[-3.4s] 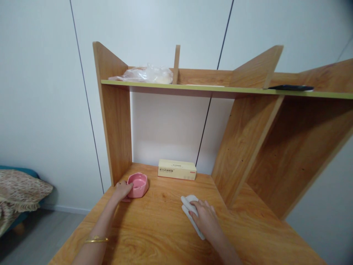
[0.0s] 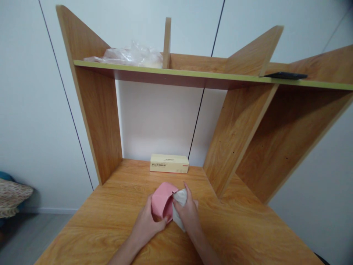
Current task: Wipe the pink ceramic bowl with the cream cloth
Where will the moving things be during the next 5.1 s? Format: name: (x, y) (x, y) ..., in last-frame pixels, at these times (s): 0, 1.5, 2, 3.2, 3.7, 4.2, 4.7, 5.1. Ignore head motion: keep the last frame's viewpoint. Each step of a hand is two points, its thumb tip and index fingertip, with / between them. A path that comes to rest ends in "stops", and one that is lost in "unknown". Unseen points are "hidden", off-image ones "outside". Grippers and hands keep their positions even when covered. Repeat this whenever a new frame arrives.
pink ceramic bowl: (163, 201) hidden (164, 205) (165, 204) (164, 201) (164, 207) (164, 199) (165, 209)
cream cloth: (179, 206) (180, 212) (178, 215) (178, 216) (178, 218) (178, 220) (176, 220) (179, 225)

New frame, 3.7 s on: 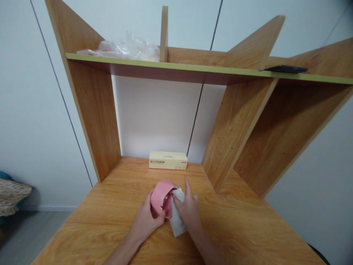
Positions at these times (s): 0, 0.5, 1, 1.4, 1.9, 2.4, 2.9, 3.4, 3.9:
pink ceramic bowl: (163, 197) (163, 203) (164, 195) (164, 204) (166, 196) (163, 205) (167, 194) (164, 205) (165, 195)
cream cloth: (177, 213) (177, 215) (175, 215) (178, 220) (176, 217) (178, 221) (175, 217) (177, 223) (176, 219)

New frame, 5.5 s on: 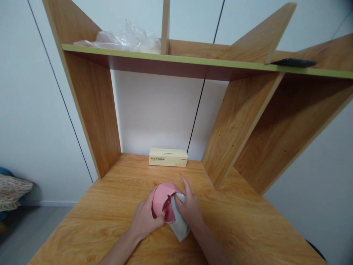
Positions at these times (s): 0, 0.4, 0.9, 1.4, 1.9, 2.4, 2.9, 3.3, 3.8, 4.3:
pink ceramic bowl: (165, 201) (168, 191) (165, 200) (165, 193) (164, 196) (161, 192) (157, 189) stops
cream cloth: (179, 219) (177, 216) (178, 219) (176, 217) (178, 215) (179, 212) (175, 212) (170, 210) stops
left hand: (163, 211)/(158, 186) (170, 210)/(158, 184) (163, 211)/(157, 185) (166, 206)/(157, 185) (163, 204)/(157, 186) (156, 192)/(153, 189) (151, 189)/(151, 193) (150, 189)/(152, 193) (160, 196)/(153, 192) (160, 196)/(154, 191)
right hand: (179, 195)/(181, 176) (180, 189)/(185, 176) (178, 195)/(180, 176) (178, 192)/(182, 178) (178, 191)/(181, 176) (185, 185)/(190, 178) (182, 203)/(181, 201) (173, 201)/(169, 193) (174, 198)/(170, 190) (167, 203)/(167, 200)

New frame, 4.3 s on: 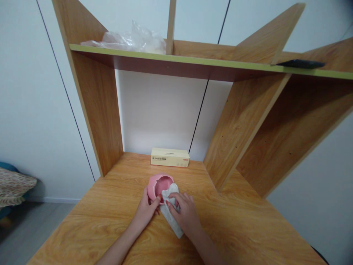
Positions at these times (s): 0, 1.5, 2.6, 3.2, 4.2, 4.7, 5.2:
pink ceramic bowl: (161, 188) (183, 182) (205, 188) stops
cream cloth: (172, 210) (176, 212) (174, 212) (201, 234) (209, 246) (212, 248) (180, 224)
left hand: (162, 195)/(156, 191) (163, 198)/(164, 189) (161, 199)/(164, 198) (166, 208)/(172, 207) outside/(214, 264) outside/(219, 263) (161, 209)/(167, 206)
right hand: (169, 203)/(168, 200) (196, 183)/(191, 178) (177, 199)/(180, 198) (233, 262)/(226, 245) unknown

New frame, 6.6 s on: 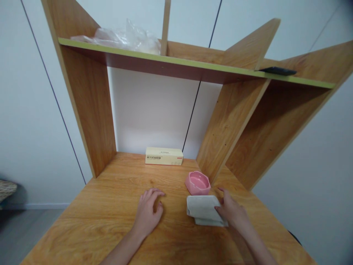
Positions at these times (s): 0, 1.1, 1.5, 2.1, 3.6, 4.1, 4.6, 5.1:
left hand: (159, 205)/(166, 198) (147, 188)/(153, 181) stops

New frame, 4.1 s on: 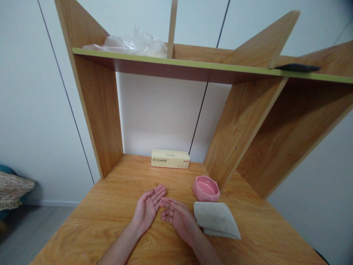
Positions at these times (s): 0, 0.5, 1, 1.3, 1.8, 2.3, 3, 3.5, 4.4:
pink ceramic bowl: (207, 189) (207, 189) (207, 189) (207, 189) (207, 189) (204, 189) (168, 182) (137, 179) (139, 179)
left hand: (155, 193)/(161, 186) (154, 192)/(161, 186) (154, 193)/(161, 186) (155, 193)/(162, 186) (155, 193)/(161, 186) (169, 204)/(173, 205) (172, 238)/(181, 238) (166, 234)/(175, 234) (181, 249)/(179, 247)
right hand: (170, 203)/(165, 201) (170, 202)/(165, 200) (170, 202)/(165, 200) (170, 202)/(165, 200) (171, 202)/(165, 200) (212, 184)/(214, 179) (179, 181)/(177, 180) (146, 176)/(145, 174) (209, 219)/(199, 208)

